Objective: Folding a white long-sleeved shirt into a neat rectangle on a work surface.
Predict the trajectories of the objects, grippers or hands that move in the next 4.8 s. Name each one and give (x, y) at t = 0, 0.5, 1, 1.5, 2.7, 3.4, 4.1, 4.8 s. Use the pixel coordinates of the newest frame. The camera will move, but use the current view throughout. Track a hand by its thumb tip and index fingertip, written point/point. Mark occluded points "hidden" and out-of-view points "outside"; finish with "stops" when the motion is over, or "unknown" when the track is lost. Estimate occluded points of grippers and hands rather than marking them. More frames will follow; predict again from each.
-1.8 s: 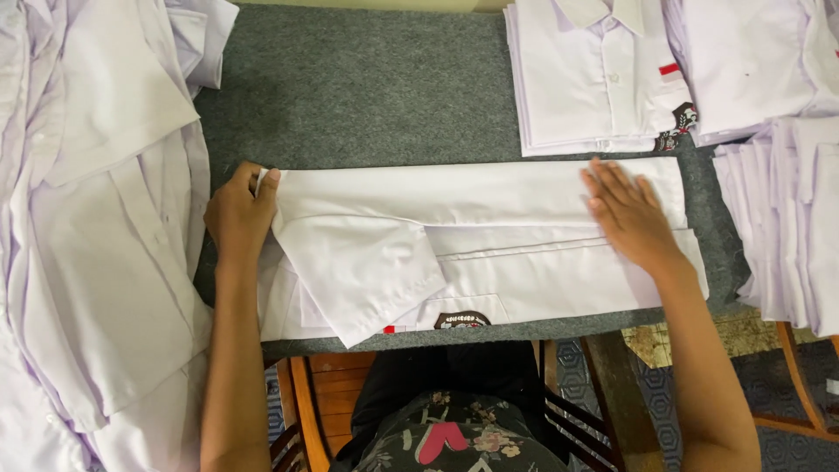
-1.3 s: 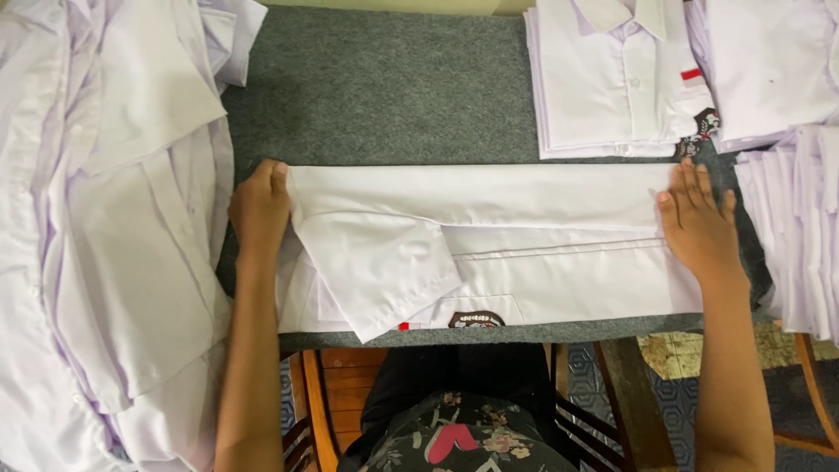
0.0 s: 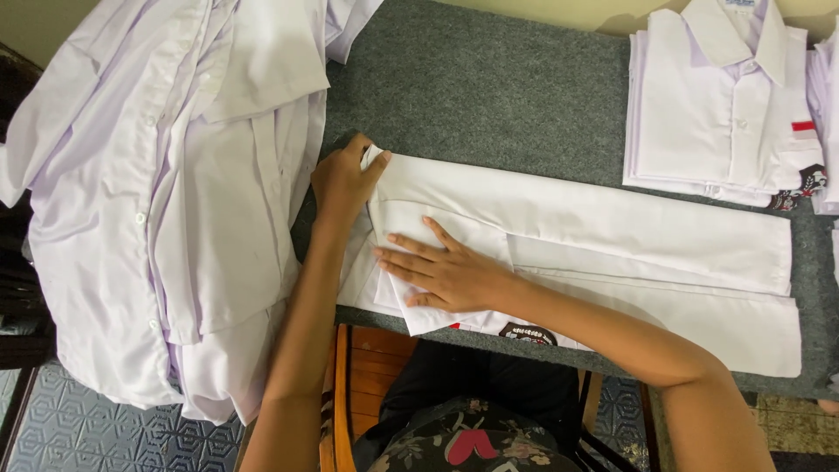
white shirt with chest badge: (557, 260) (559, 262) (560, 261) (560, 261) (571, 267) stops
left hand: (388, 156)/(372, 155) (386, 152)/(370, 153) (368, 139)/(369, 155) (368, 144)/(374, 143) (407, 204)/(393, 202) (411, 191)/(397, 169) (460, 225)/(429, 182) (481, 254)/(431, 181)
right hand: (406, 305)/(378, 264) (436, 395)/(401, 365) (432, 333)/(414, 289) (438, 310)/(426, 301) (500, 200)/(500, 182) (500, 192)/(511, 178) (463, 234)/(459, 194) (496, 259)/(491, 257)

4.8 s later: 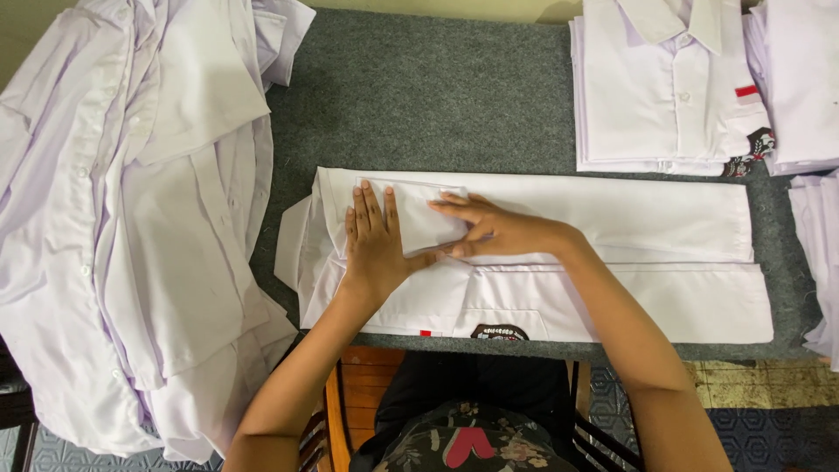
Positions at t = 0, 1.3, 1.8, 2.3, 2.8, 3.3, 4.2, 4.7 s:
right hand: (455, 260)/(453, 258) (474, 257)/(467, 248) (487, 181)/(487, 179) (508, 201)/(504, 192) (502, 270)/(500, 261) (512, 182)/(508, 176) (428, 233)/(414, 198) (454, 226)/(450, 186)

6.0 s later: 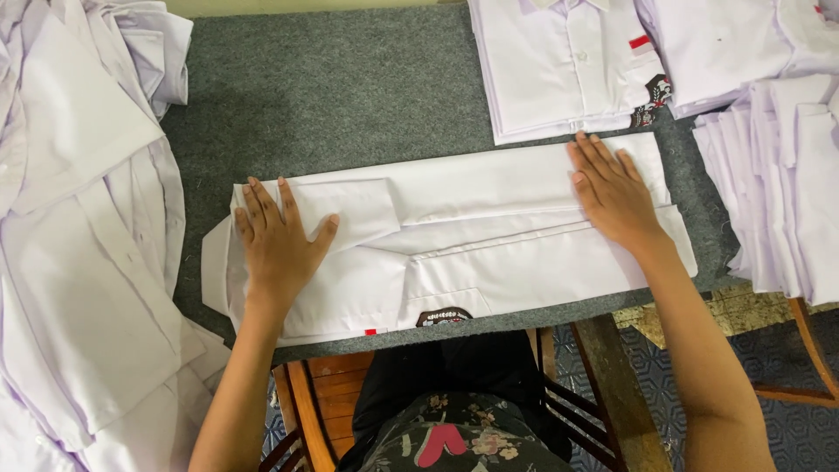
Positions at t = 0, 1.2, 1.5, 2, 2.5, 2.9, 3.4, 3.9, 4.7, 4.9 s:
right hand: (575, 176)/(569, 146) (447, 260)/(437, 222) (533, 250)/(529, 210) (632, 219)/(644, 182) (653, 214)/(668, 169) (631, 273)/(636, 232) (673, 263)/(681, 219) (619, 251)/(634, 220) (438, 207)/(424, 177) (514, 195)/(500, 166)

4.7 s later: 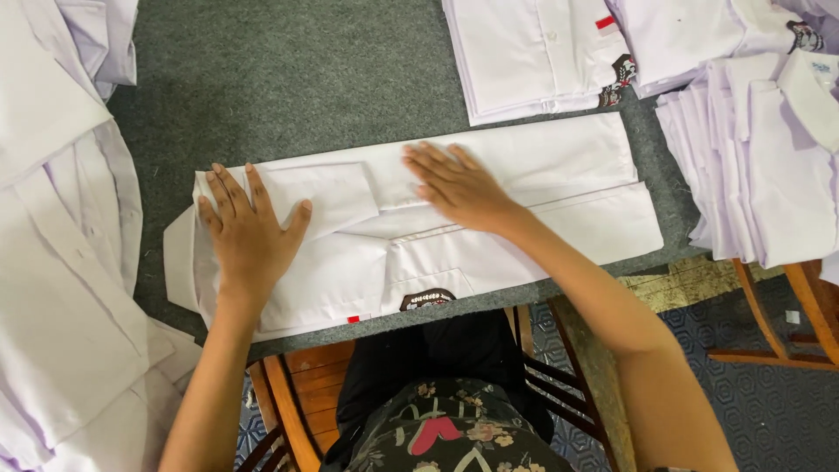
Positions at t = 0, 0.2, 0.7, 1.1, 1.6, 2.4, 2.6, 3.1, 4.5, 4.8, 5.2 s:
white shirt with chest badge: (425, 226) (424, 226) (425, 224) (426, 225) (428, 227) (421, 226) (422, 225) (408, 226) (420, 224) (403, 224) (390, 230)
left hand: (308, 205)/(248, 171) (309, 205)/(248, 171) (310, 205)/(249, 171) (311, 205)/(250, 172) (322, 204)/(287, 165) (561, 191)/(573, 164) (588, 178)/(599, 153) (587, 135)/(598, 114) (589, 116)/(594, 113) (551, 117)/(560, 111) (503, 134)/(519, 128)
right hand: (418, 190)/(402, 160) (492, 176)/(477, 148) (575, 156)/(565, 128) (605, 146)/(604, 117) (630, 191)/(634, 150) (601, 249)/(608, 212) (626, 245)/(641, 215) (641, 258)/(667, 248) (581, 246)/(604, 242) (573, 250)/(581, 222) (554, 257)/(552, 230)

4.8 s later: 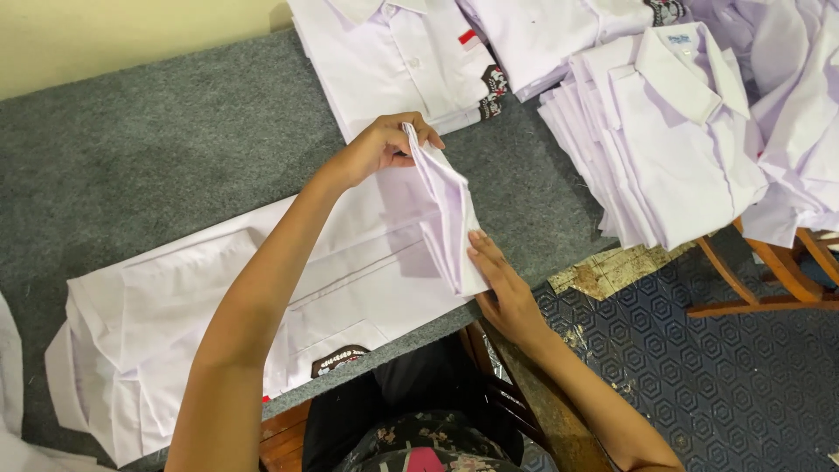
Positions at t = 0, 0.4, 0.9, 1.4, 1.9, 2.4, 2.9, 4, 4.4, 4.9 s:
left hand: (414, 150)/(424, 141) (381, 172)/(394, 164) (366, 166)/(390, 168) (423, 219)/(426, 215) (399, 225)/(403, 215) (396, 220)/(398, 215) (395, 227)/(394, 227) (443, 163)/(437, 163) (400, 134)/(408, 135) (401, 156)/(402, 156)
right hand: (472, 275)/(468, 248) (456, 285)/(443, 262) (440, 308)/(435, 271) (472, 202)/(450, 196) (445, 213)/(443, 203) (442, 214)/(437, 207) (461, 185)/(456, 176) (447, 192)/(449, 174) (451, 191)/(452, 177) (458, 187)/(455, 181)

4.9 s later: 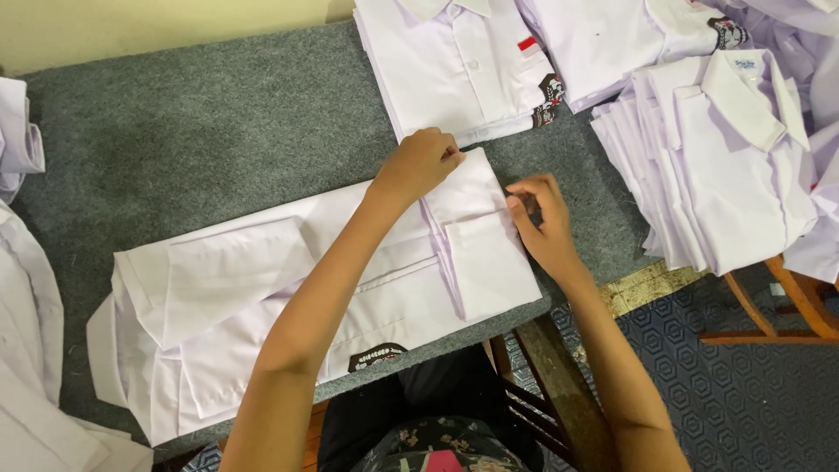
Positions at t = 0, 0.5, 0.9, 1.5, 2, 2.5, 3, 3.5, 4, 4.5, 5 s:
left hand: (455, 159)/(454, 159) (467, 155)/(466, 156) (475, 154)/(476, 150) (477, 159)/(473, 150) (476, 158)/(475, 147) (474, 152)/(486, 143) (472, 158)/(485, 153) (513, 197)/(515, 165) (512, 199)/(513, 170) (464, 173)/(478, 156) (462, 255)/(458, 199)
right hand: (511, 195)/(508, 188) (526, 303)/(525, 284) (548, 301)/(535, 288) (505, 288)/(484, 270) (496, 285)/(467, 261) (500, 286)/(466, 264) (501, 287)/(467, 262) (513, 294)/(467, 264) (490, 358)/(474, 307) (495, 262)/(484, 254) (462, 237)/(462, 229)

